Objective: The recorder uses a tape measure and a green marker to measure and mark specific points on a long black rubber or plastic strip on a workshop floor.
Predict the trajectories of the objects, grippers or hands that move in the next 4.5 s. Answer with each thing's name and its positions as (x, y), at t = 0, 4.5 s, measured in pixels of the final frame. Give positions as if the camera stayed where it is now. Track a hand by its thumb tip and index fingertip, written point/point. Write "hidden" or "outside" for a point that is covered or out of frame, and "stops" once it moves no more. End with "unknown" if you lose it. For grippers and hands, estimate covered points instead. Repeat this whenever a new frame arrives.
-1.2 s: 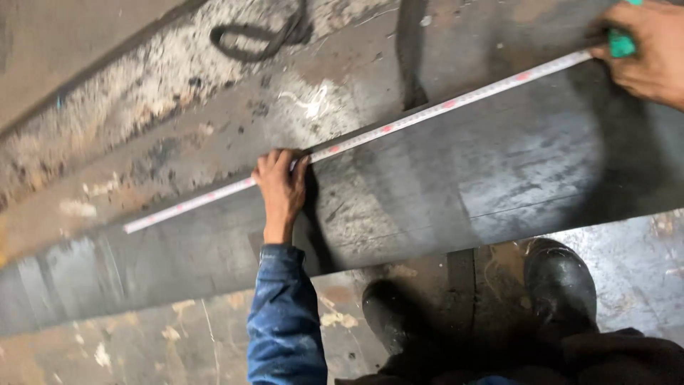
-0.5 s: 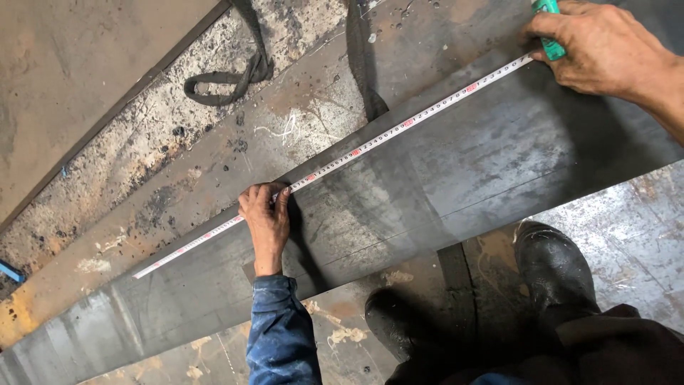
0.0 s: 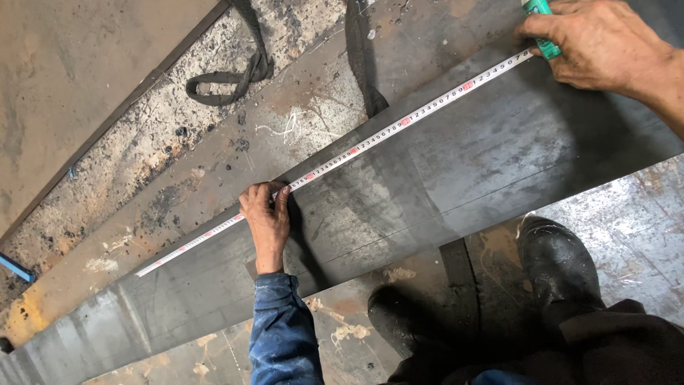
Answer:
white tape measure: (337, 161) (281, 214)
green marker: (543, 28) (355, 164)
left hand: (288, 189)/(283, 187) (274, 214)/(265, 212)
right hand: (551, 52)/(530, 31) (355, 178)/(363, 162)

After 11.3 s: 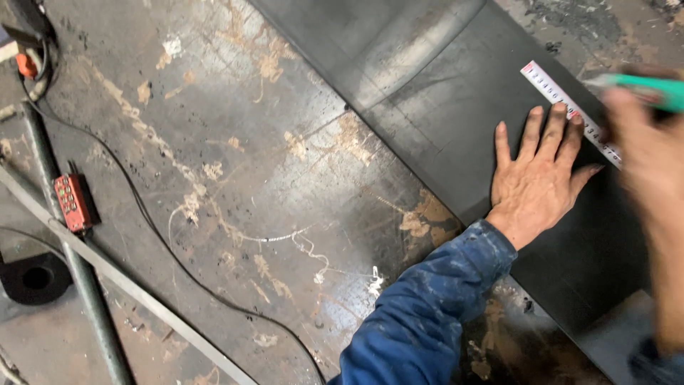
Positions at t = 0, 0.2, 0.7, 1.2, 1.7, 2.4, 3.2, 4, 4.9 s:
white tape measure: (577, 115) (564, 103) (542, 89) (565, 111) (586, 140) (578, 140) (594, 135) (546, 91) (553, 89)
green marker: hidden (612, 67) (587, 76) (614, 73) (661, 185) (644, 181) (668, 137) (585, 89) (599, 90)
left hand: (592, 171)/(575, 116) (590, 175)/(576, 120) (593, 185)/(581, 141) (597, 189)/(587, 140) (605, 186)/(594, 130) (602, 187)/(588, 132) (599, 184)/(589, 132) (598, 190)/(588, 147) (596, 196)/(591, 149)

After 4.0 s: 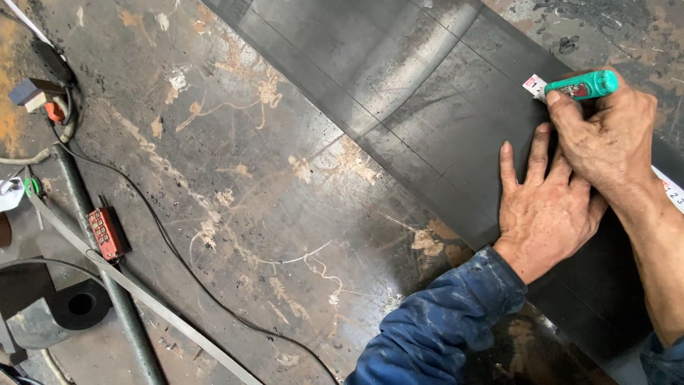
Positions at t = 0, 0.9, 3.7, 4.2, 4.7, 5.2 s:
white tape measure: (540, 91) (549, 89) outside (664, 207) outside outside
green marker: (579, 87) (594, 88) hidden hidden outside outside
left hand: (607, 193)/(592, 147) (605, 199)/(596, 149) (546, 129)/(546, 89) (544, 128)/(542, 87) (554, 125)/(545, 89) (628, 190)/(634, 172)

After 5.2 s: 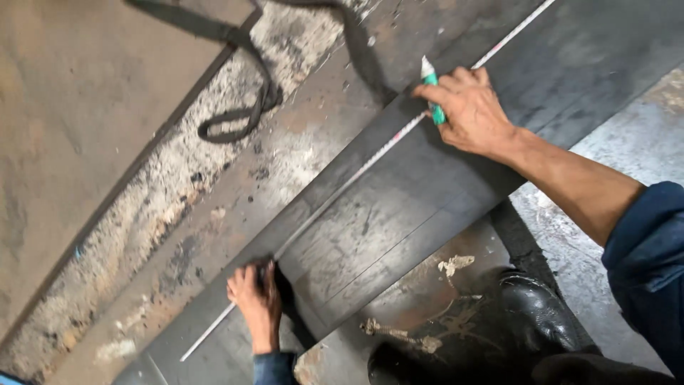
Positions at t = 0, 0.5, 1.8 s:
white tape measure: (369, 164) (433, 165) (428, 156)
green marker: (433, 92) (601, 16) (574, 6)
left hand: (271, 268)/(262, 262) (296, 299)/(289, 296) (291, 301)/(286, 298)
right hand: (438, 114)/(419, 94) (573, 37)/(573, 6) (557, 28)/outside

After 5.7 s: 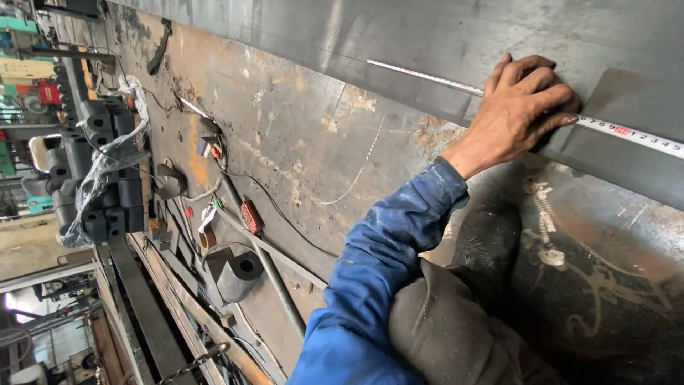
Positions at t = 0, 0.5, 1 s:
left hand: (572, 123)/(573, 102) (551, 116)/(550, 91) (550, 121)/(546, 105)

